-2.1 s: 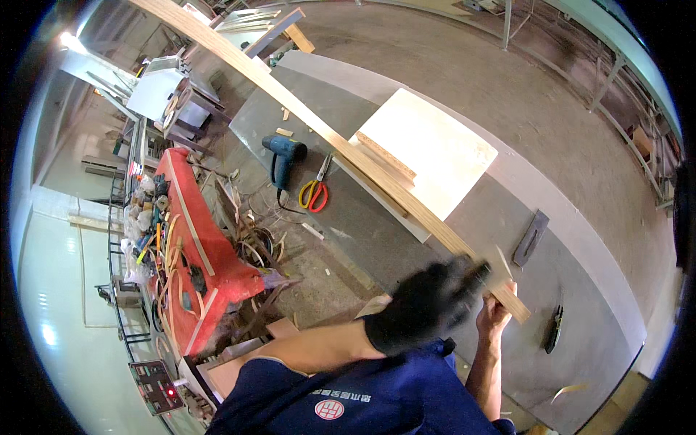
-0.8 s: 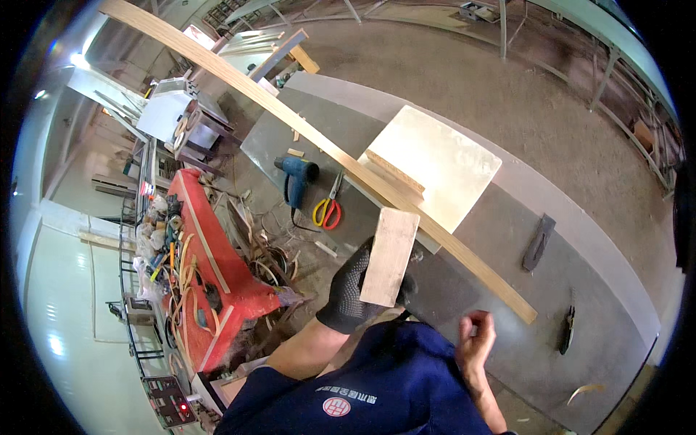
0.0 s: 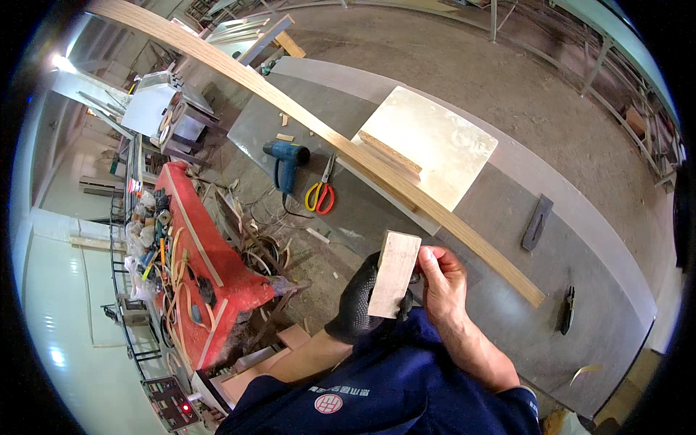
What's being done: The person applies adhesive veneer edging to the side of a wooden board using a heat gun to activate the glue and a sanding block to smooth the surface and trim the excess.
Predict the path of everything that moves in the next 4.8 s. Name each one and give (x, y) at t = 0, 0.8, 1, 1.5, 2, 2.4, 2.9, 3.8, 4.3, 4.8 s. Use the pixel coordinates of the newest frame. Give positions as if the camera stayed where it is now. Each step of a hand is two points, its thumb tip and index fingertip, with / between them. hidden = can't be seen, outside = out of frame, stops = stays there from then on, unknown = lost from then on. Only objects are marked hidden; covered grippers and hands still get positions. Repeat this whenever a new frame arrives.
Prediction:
small wooden sanding block: (395, 274) (371, 245) (396, 181) (433, 188) (436, 185) (368, 156) (464, 203) (551, 286) (374, 162) (377, 234)
left hand: (385, 270)/(401, 257) (357, 255)/(364, 236) (383, 206)/(374, 174) (401, 207)/(409, 168) (417, 209)/(416, 170) (363, 173)/(355, 148) (447, 221)/(447, 188) (508, 313)/(533, 277) (361, 184)/(356, 153) (383, 244)/(372, 227)
right hand: (418, 256)/(415, 250) (430, 286)/(425, 286) (489, 302)/(493, 303) (499, 276)/(506, 267) (498, 277)/(505, 268) (498, 275)/(504, 266) (498, 275)/(504, 267) (516, 283)/(504, 271) (506, 275)/(508, 265) (519, 278)/(519, 270)

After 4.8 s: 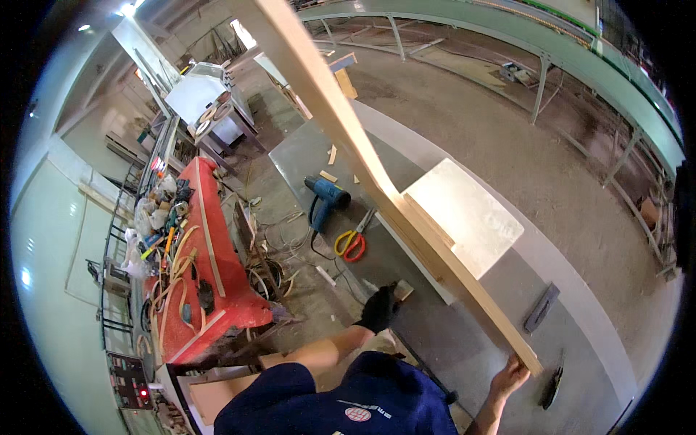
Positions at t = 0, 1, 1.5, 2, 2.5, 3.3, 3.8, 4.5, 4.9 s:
blue heat gun: (326, 198) (333, 196) (293, 189) (267, 277) (332, 256) (354, 242) (386, 259) (402, 287) (409, 288)
left hand: (400, 302)/(394, 284) (336, 214)/(333, 215) (295, 215)/(288, 202) (263, 311)/(247, 273) (320, 299)/(319, 271) (323, 293)/(328, 254) (335, 312)/(349, 267) (343, 337)/(360, 293) (349, 338)/(368, 295)
right hand: (519, 353)/(520, 346) (520, 361)/(529, 357) (522, 361)/(526, 356) (514, 351)/(515, 343) (509, 344)/(517, 334) (513, 352)/(517, 344) stops

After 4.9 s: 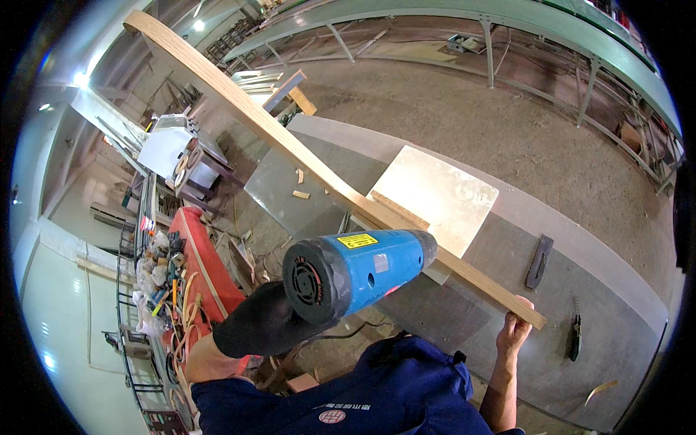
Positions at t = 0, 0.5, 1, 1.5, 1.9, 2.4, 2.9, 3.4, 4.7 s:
blue heat gun: (355, 272) (339, 262) (331, 251) (321, 242) (316, 237) (305, 228) (293, 219) (289, 214) (306, 227)
left hand: (327, 331)/(335, 288) (318, 318)/(319, 282) (310, 308)/(310, 273) (308, 297)/(302, 265) (304, 291)/(297, 254) (295, 281)/(287, 245) (285, 270)/(276, 233) (284, 263)/(272, 228) (298, 279)/(292, 245)

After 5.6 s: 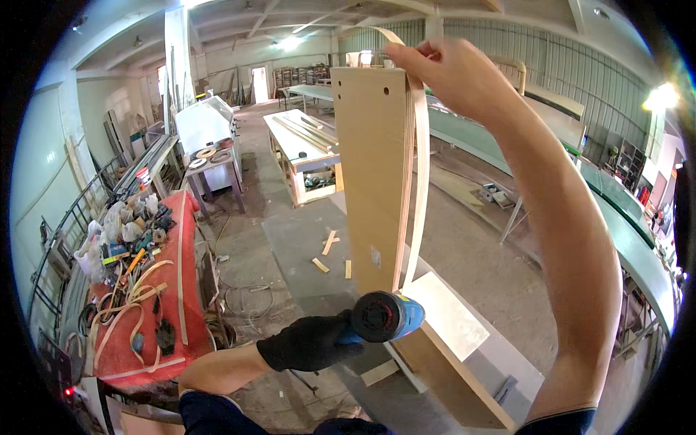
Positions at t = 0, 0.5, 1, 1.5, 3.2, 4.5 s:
blue heat gun: (383, 319) (373, 314) (359, 316) (360, 316) (437, 285) (463, 287)
long veneer edging strip: (420, 212) (406, 245) (425, 238) (412, 235) (408, 232) (452, 232)
left hand: (359, 350)/(358, 323) (349, 351)/(349, 324) (339, 352)/(340, 332) (336, 356)/(341, 338) (398, 317)/(395, 285) (424, 312)/(422, 279)
right hand: (396, 59)/(426, 68) (397, 71)/(411, 73) (496, 121)/(493, 142) (475, 143)/(480, 134) (499, 142)/(489, 160) (497, 143)/(494, 161)

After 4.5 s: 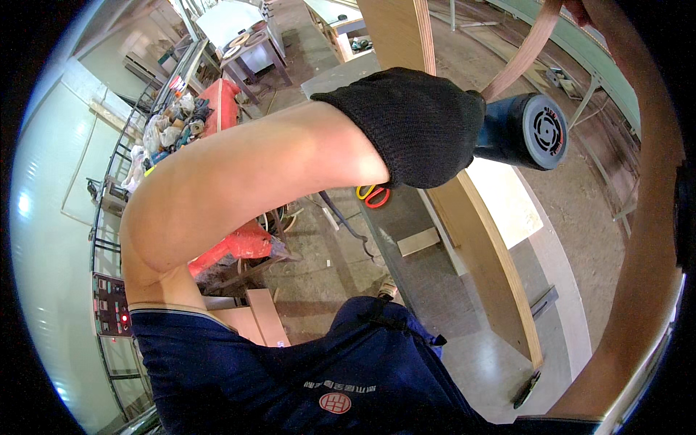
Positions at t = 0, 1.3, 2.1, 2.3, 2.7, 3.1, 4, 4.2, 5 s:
blue heat gun: (519, 132) (513, 137) (487, 135) (488, 141) (281, 134) (333, 153) (359, 143) stops
long veneer edging strip: (509, 74) (496, 68) (487, 70) (481, 71) (482, 79) (471, 83) (448, 91) (444, 90) (447, 99)
left hand: (461, 158)/(459, 109) (448, 160)/(446, 121) (422, 160)/(422, 118) (420, 165)/(420, 124) (286, 163)/(287, 150) (338, 170)/(331, 165) (439, 179)/(447, 147) (443, 182)/(443, 144) (436, 190)/(440, 154)

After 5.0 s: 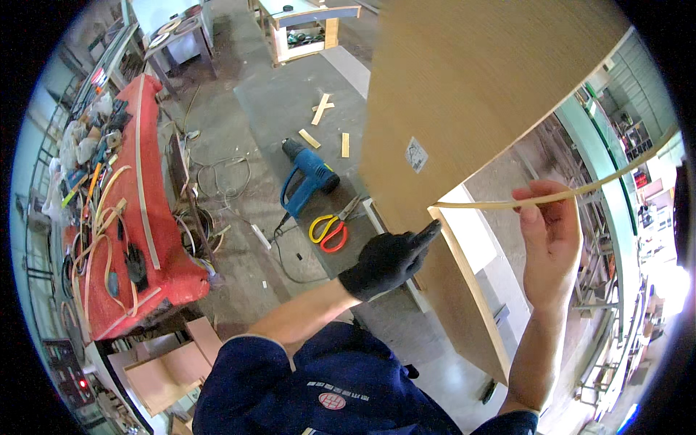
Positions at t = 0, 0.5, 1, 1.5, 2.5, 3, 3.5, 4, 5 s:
small wooden sanding block: (382, 286) (382, 286) (382, 286) (400, 270) (435, 218) (440, 216) (462, 245) (497, 344) (491, 320)
long veneer edging strip: (489, 204) (489, 188) (476, 176) (488, 179) (479, 177) (473, 179) (476, 177) (478, 191) (491, 188)
left hand: (419, 254)/(430, 220) (343, 254)/(338, 246) (365, 282)/(364, 264) (383, 291)/(393, 266) (417, 239)/(429, 209) (428, 249)/(438, 216) (445, 280)/(461, 247) (475, 346)/(499, 327) (455, 316)/(485, 293)
right hand: (528, 203)/(535, 186) (513, 155)/(532, 141) (486, 131)/(509, 144) (502, 110)/(518, 123) (485, 101)/(506, 109) (489, 99)/(508, 105) (492, 100)/(511, 104) (510, 91)/(517, 112) (529, 100)/(530, 110)

